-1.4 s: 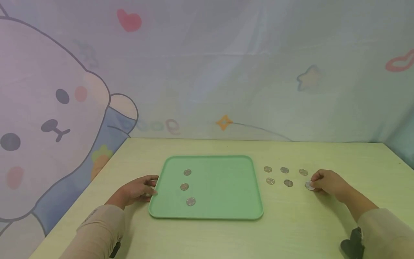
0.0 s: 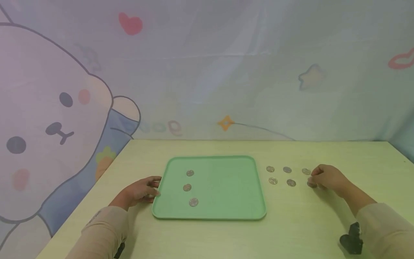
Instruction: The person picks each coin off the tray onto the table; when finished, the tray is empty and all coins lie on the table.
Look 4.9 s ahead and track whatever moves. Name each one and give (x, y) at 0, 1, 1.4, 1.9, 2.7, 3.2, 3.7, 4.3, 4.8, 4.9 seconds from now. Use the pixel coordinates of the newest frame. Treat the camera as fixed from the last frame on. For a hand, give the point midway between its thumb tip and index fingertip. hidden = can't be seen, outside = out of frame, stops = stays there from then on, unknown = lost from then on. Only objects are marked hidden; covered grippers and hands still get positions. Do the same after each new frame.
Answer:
right hand: (302, 176) (261, 178) (246, 181) (228, 184) (205, 191) (195, 193) (194, 197) (194, 197) (197, 194) (197, 194)

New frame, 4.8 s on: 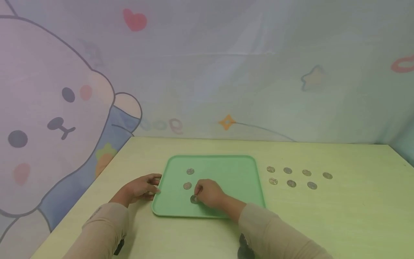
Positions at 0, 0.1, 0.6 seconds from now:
silver coin: (194, 199) (195, 199) (204, 194)
right hand: (196, 193) (197, 192) (204, 188)

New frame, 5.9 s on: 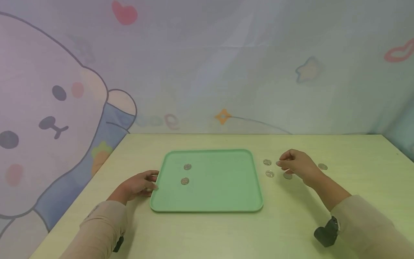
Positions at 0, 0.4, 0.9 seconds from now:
right hand: (272, 159) (249, 157) (226, 158)

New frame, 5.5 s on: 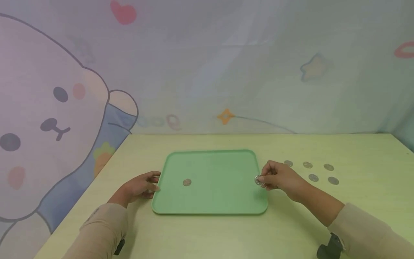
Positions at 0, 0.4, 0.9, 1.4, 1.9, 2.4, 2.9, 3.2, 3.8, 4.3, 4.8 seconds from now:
silver coin: (259, 181) (279, 182) (278, 190) stops
right hand: (256, 176) (274, 177) (273, 183) (272, 186) (272, 187) (270, 184) (259, 180) (247, 179) (218, 183) (200, 183) (189, 178)

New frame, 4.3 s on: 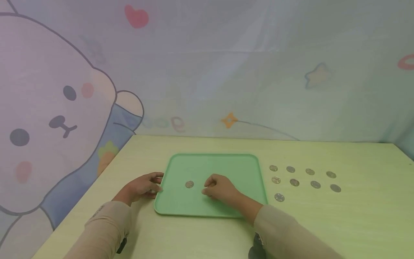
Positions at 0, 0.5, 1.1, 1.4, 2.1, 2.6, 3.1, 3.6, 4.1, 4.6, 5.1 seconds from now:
brownish coin: (189, 184) (189, 184) (189, 184) (190, 185) (194, 182) (204, 186) (235, 187) (272, 187) (297, 191) (302, 194) (300, 197)
right hand: (203, 185) (192, 180) (189, 179) (189, 180) (193, 178) (204, 181) (232, 182) (268, 182) (291, 184) (295, 189) (294, 192)

